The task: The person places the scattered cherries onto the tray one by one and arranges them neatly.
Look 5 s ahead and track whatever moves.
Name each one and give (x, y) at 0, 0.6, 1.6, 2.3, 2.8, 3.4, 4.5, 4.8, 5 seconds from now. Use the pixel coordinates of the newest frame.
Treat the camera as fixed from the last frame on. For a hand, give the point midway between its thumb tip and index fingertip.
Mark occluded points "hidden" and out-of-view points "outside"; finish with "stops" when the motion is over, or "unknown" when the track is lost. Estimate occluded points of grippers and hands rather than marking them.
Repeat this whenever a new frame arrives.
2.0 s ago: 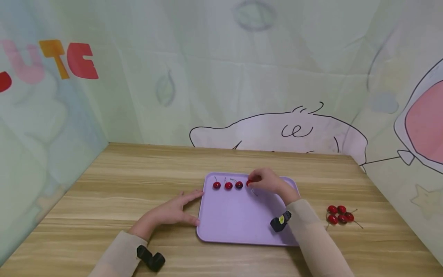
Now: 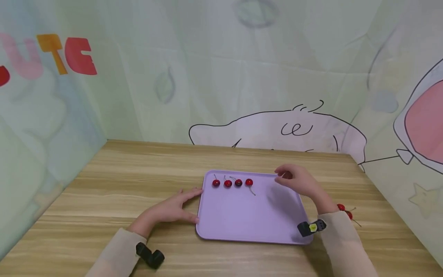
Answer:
red cherry with stem: (331, 217) (331, 217) (331, 217) (329, 216) (329, 217) (329, 217) (326, 204) (321, 196) (315, 192)
right hand: (267, 176) (306, 186) (319, 210) (317, 214) (316, 215) (316, 217) (313, 204) (306, 195) (301, 190)

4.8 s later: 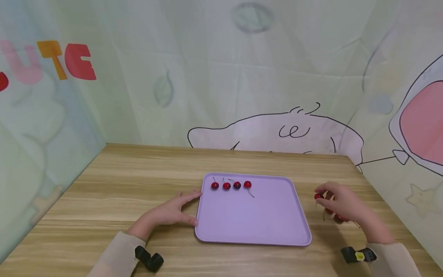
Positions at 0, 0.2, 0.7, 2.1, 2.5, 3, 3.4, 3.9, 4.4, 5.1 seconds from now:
red cherry with stem: (318, 197) (313, 193) (296, 181) (264, 177) (261, 180) (260, 183) stops
right hand: (304, 196) (299, 191) (285, 181) (254, 177) (251, 180) (250, 182) (249, 184) (249, 184) (250, 184) (278, 177)

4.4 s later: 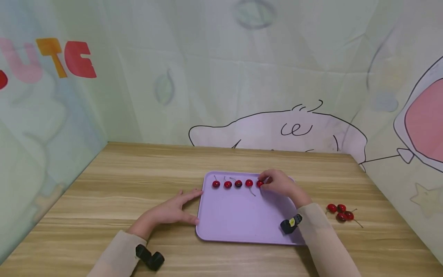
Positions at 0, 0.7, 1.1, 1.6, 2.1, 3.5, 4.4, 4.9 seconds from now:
red cherry with stem: (332, 208) (332, 208) (332, 208) (332, 208) (332, 208) (330, 205) (310, 185) (292, 176)
right hand: (251, 182) (280, 176) (301, 179) (318, 192) (318, 201) (316, 205) (297, 184) (280, 176)

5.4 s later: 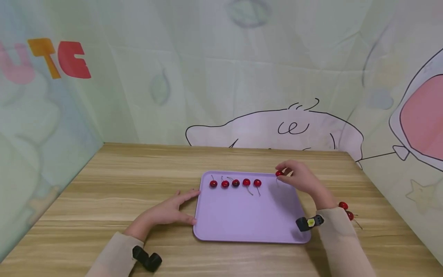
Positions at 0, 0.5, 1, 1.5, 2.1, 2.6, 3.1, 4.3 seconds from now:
red cherry with stem: (280, 174) (273, 177) (268, 181) stops
right hand: (268, 173) (263, 176) (258, 179) (257, 182) (258, 182) (261, 181) (283, 177) (329, 191)

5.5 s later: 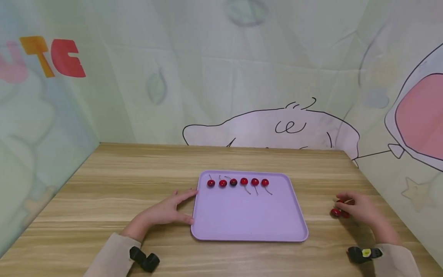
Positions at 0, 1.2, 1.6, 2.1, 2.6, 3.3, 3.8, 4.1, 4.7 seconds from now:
red cherry with stem: (340, 202) (331, 186) (316, 176) (296, 170) (284, 171) (280, 177) (278, 178) stops
right hand: (326, 199) (316, 185) (301, 175) (283, 171) (272, 173) (267, 177) (265, 180) stops

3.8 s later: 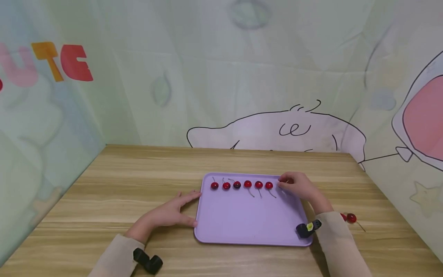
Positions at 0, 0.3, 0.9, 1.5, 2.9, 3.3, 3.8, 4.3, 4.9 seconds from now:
red cherry with stem: (351, 218) (351, 218) (351, 218) (351, 218) (351, 218) (351, 218) (351, 216) (352, 212) (327, 185)
right hand: (269, 182) (268, 183) (269, 182) (284, 177) (343, 201) (341, 207) (338, 211) (338, 209) (314, 186)

